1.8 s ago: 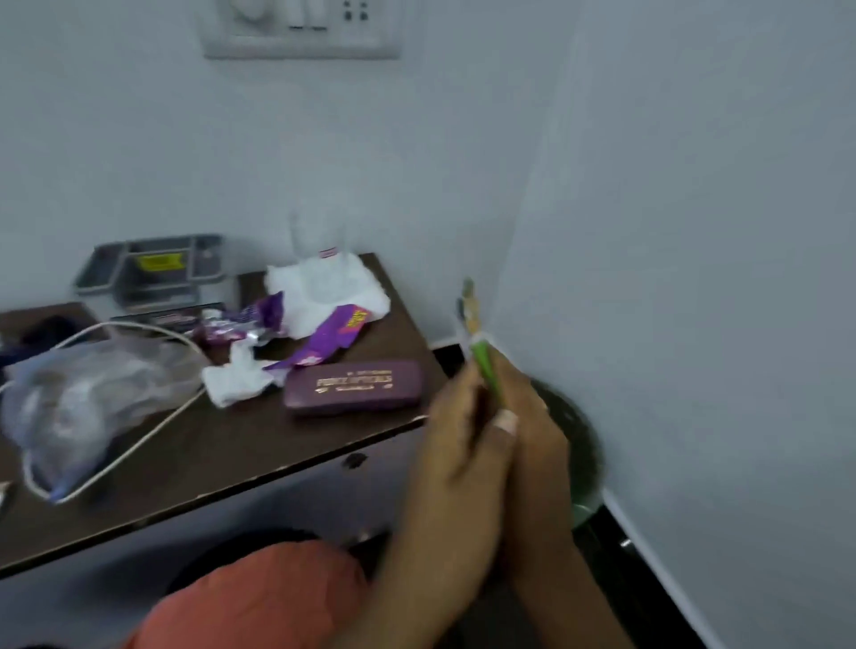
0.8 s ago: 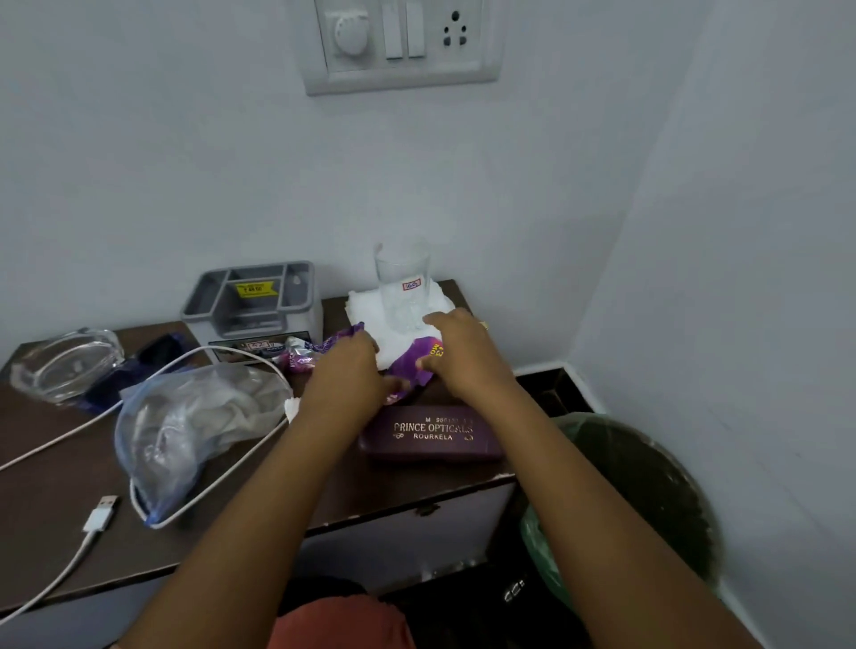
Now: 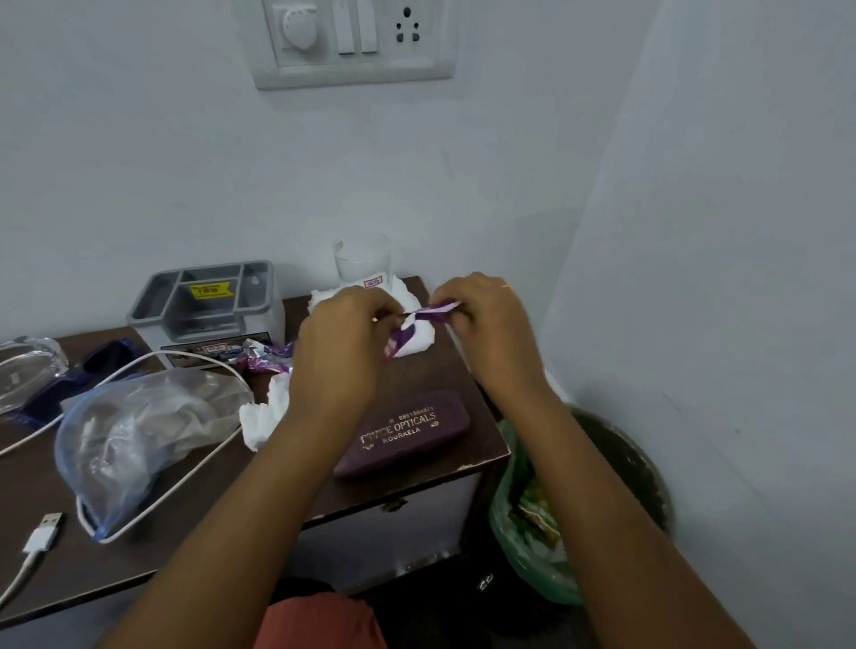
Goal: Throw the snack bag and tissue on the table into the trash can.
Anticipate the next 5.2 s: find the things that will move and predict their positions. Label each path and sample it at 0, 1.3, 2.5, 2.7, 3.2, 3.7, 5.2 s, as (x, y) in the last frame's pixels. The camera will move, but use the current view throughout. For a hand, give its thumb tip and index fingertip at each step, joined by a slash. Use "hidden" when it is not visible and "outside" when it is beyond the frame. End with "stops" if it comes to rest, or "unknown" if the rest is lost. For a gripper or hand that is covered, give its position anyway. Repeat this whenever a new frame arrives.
purple and silver foil wrapper: (265, 356) (289, 353) (614, 438) (581, 490) hidden hidden hidden
crumpled white tissue: (265, 416) (265, 416) (265, 416) (265, 416) (265, 416) (268, 419) (563, 539)
left hand: (392, 314)/(403, 314) (259, 366)/(261, 334) (578, 457)/(601, 432) (565, 496)/(581, 482) (533, 536)/(561, 475) (269, 493)/(255, 453) (541, 517)/(524, 447)
right hand: (455, 311)/(434, 304) (301, 364)/(312, 317) (618, 451)/(619, 421) (602, 498)/(598, 466) (572, 495)/(566, 466) (262, 427)/(271, 373) (565, 455)/(559, 440)

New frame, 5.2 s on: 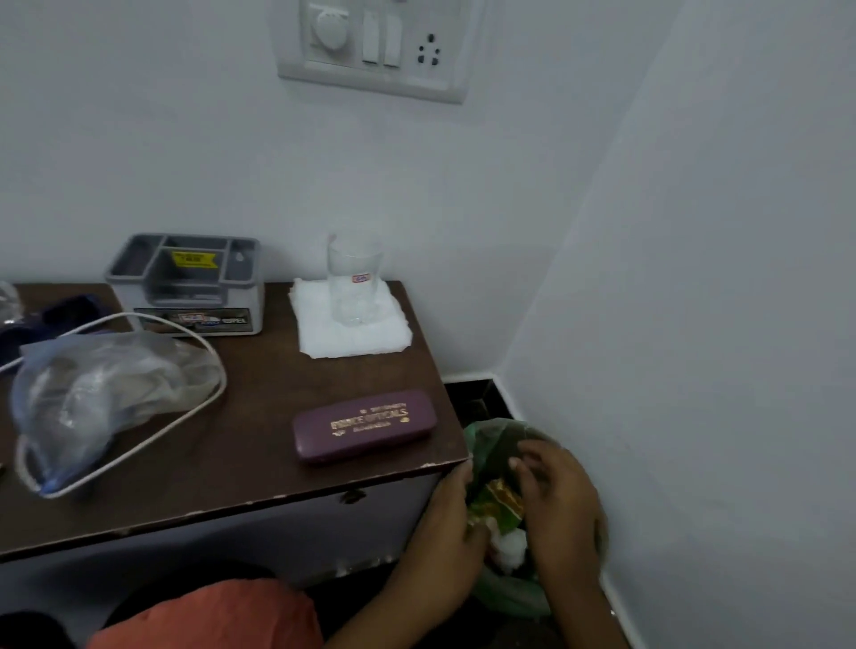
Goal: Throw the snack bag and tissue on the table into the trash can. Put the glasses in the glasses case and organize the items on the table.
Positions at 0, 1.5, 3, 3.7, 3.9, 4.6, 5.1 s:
clear zip bag with blue seal: (100, 395) (281, 355) (561, 429) (479, 522) stops
white USB cable: (140, 316) (139, 305) (344, 329) (321, 319) (319, 326) (211, 243) outside
left hand: (490, 516)/(483, 450) (263, 356)/(283, 313) (325, 461)/(298, 393) (250, 407)/(242, 375) (236, 381)/(225, 354) (96, 399)/(76, 413) outside
right hand: (518, 462)/(514, 447) (300, 343)/(294, 324) (576, 430)/(582, 424) (464, 430)/(444, 427) (485, 425)/(480, 408) (354, 217)/(323, 203) (140, 262)/(103, 246)

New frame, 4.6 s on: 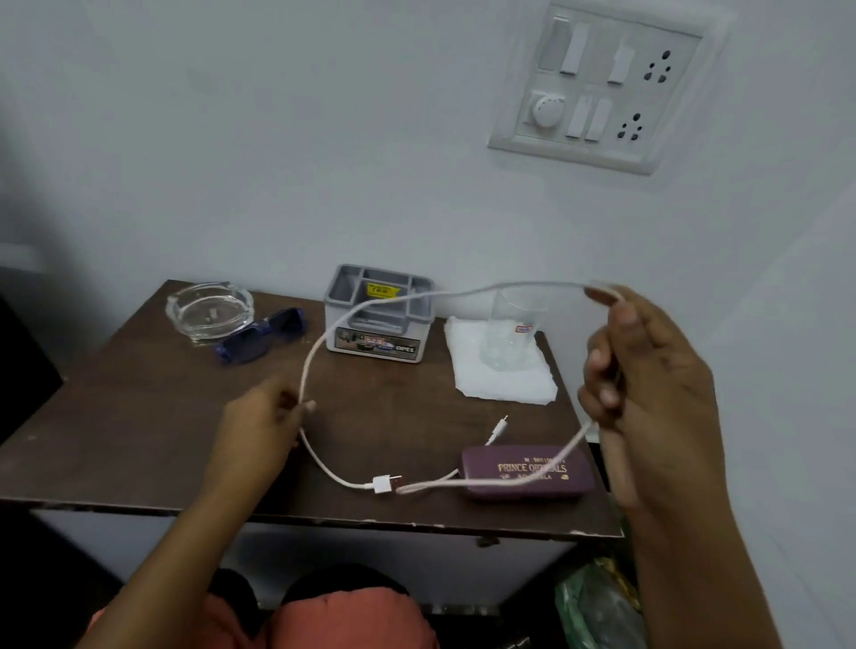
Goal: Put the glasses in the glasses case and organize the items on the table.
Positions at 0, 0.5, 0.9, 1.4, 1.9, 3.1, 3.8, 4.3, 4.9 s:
white USB cable: (441, 293) (245, 272) (257, 338) (238, 342) stops
maroon glasses case: (527, 471) (527, 471) (527, 471) (527, 471) (513, 469) (430, 452) (419, 442) (428, 431) (424, 426)
left hand: (309, 401)/(295, 410) (113, 394)/(110, 394) (136, 407)/(121, 402) (124, 409)/(72, 386) (502, 511)/(486, 416) (411, 484)/(403, 408) (405, 483)/(387, 387) (404, 482)/(368, 370) (406, 480)/(383, 392)
right hand: (622, 303)/(589, 285) (377, 299)/(358, 284) (396, 393)/(392, 350) (343, 399)/(362, 340) (511, 479)/(533, 407) (441, 486)/(436, 445) (437, 431)/(421, 402) (440, 386)/(431, 388) (438, 395)/(439, 379)

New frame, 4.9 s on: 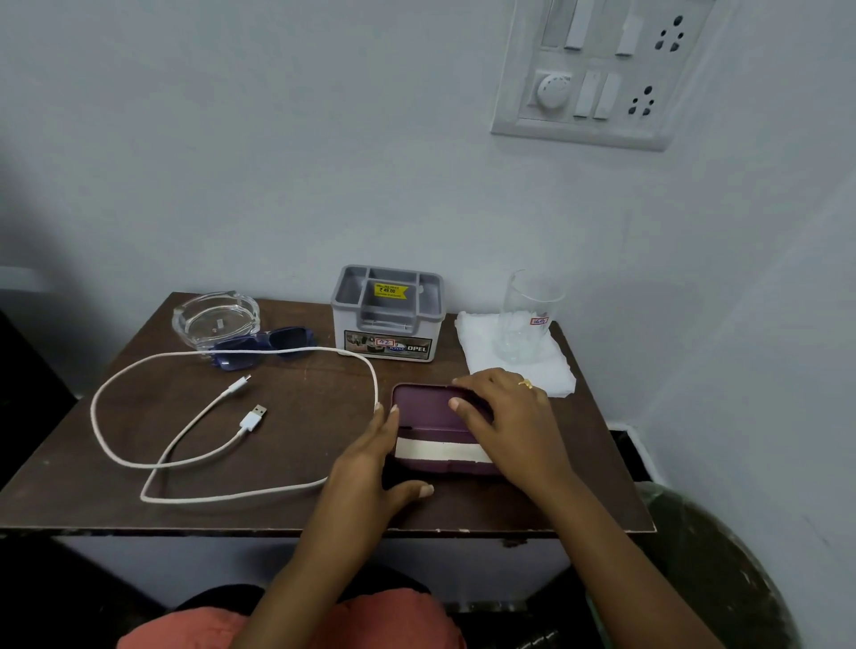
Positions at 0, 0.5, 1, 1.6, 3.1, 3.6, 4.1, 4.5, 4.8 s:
maroon glasses case: (444, 431) (436, 419) (436, 419) (436, 419) (436, 419) (472, 430) (484, 439) (474, 451) (475, 454)
blue sunglasses: (263, 347) (263, 347) (252, 341) (266, 266) (454, 452) (471, 451) (471, 451) hidden hidden
left hand: (428, 485)/(399, 396) (349, 437)/(336, 400) (247, 322)/(253, 318) (266, 260)/(268, 260) (431, 436)/(438, 431) (423, 410)/(417, 367) (473, 479)/(448, 375) (436, 467)/(447, 425) (431, 461)/(445, 430)
right hand: (455, 396)/(455, 379) (416, 378)/(414, 356) (274, 318)/(270, 314) (286, 264)/(280, 264) (483, 441)/(469, 433) (524, 402)/(548, 374) (519, 400)/(506, 404) (497, 465)/(478, 434) (488, 478)/(477, 439)

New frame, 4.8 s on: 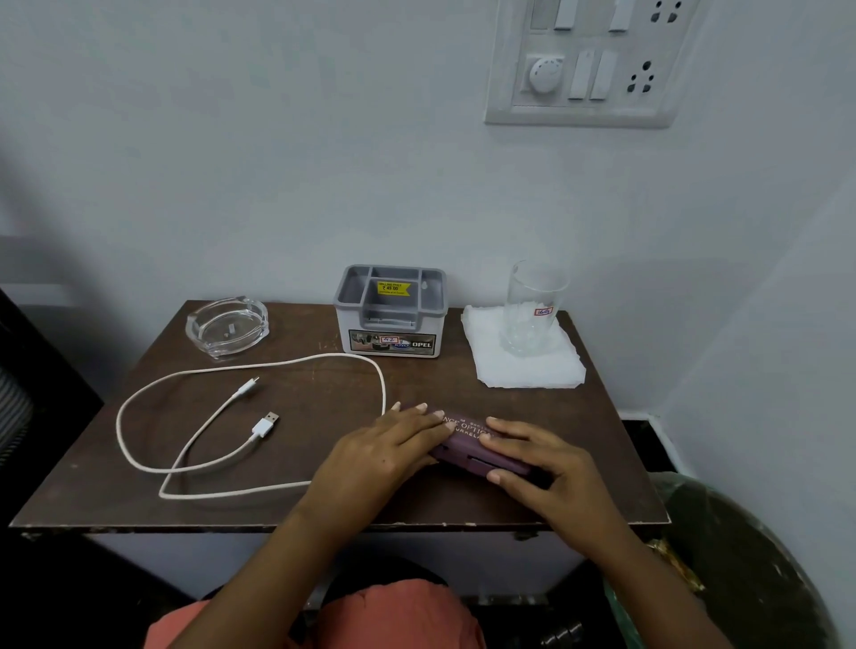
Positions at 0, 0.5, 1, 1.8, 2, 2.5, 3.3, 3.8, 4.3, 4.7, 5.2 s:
maroon glasses case: (475, 447) (471, 445) (465, 452) (286, 341) (263, 312) (251, 300) (260, 317) stops
round glass ashtray: (227, 327) (227, 327) (227, 327) (221, 316) (222, 325) (229, 359) (239, 374) (294, 335) (482, 444) (473, 447) (474, 456)
left hand: (436, 456)/(449, 424) (437, 457)/(448, 428) (421, 474)/(441, 453) (235, 348)/(245, 330) (240, 349)/(246, 336) (241, 389)/(251, 381) (199, 357)/(199, 364) (238, 314)/(232, 333) (442, 410)/(440, 418) (444, 417)/(436, 444) (558, 336)/(517, 294)
right hand: (491, 471)/(481, 433) (488, 477)/(480, 437) (462, 489)/(484, 466) (286, 364)/(298, 341) (263, 329)/(275, 305) (251, 313)/(262, 297) (264, 347)/(281, 357) (328, 314)/(343, 331) (523, 432)/(520, 448) (514, 433)/(512, 447) (544, 348)/(567, 320)

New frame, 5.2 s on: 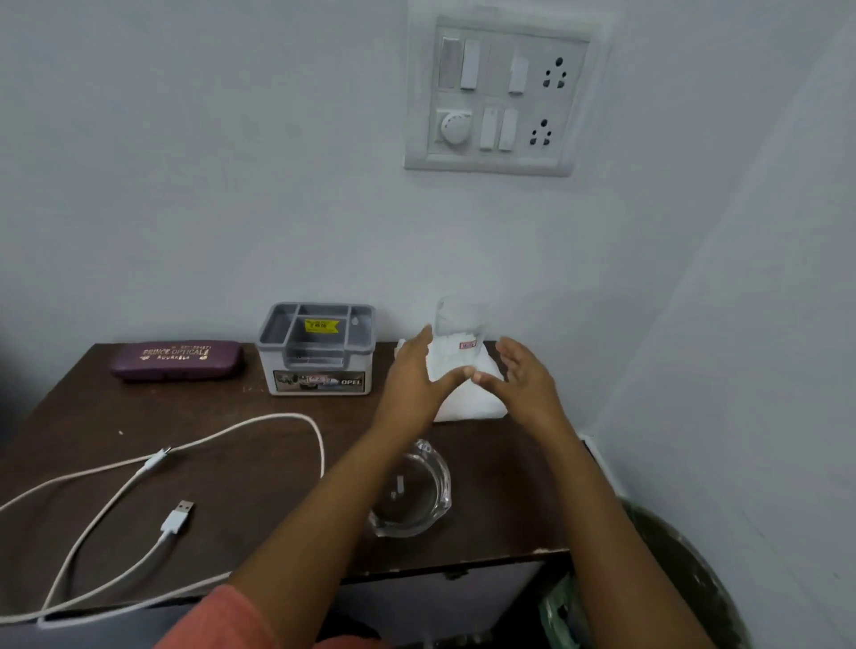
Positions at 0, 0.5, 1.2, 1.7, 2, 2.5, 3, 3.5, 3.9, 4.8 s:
round glass ashtray: (408, 488) (408, 488) (408, 488) (408, 488) (408, 488) (408, 488) (406, 490) (402, 481) (376, 442) (371, 433)
clear drinking glass: (460, 340) (461, 338) (425, 411) (405, 445) (406, 447) (404, 448) (403, 446) (399, 437) (371, 404) (366, 396)
flat white napkin: (461, 384) (461, 384) (461, 384) (461, 384) (461, 384) (461, 384) (461, 384) (461, 384) (461, 384) (467, 421)
left hand: (477, 368)/(441, 328) (474, 353)/(463, 317) (433, 455)/(420, 371) (406, 492)/(397, 412) (410, 500)/(395, 414) (397, 539)/(369, 427) (410, 539)/(394, 449) (408, 528)/(394, 435) (375, 481)/(368, 409) (372, 471)/(359, 400)
right hand: (469, 379)/(491, 350) (460, 380)/(467, 339) (424, 476)/(438, 407) (403, 509)/(417, 436) (400, 510)/(417, 439) (408, 549)/(447, 443) (425, 532)/(441, 458) (440, 496)/(434, 446) (410, 459)/(403, 412) (464, 450)/(469, 408)

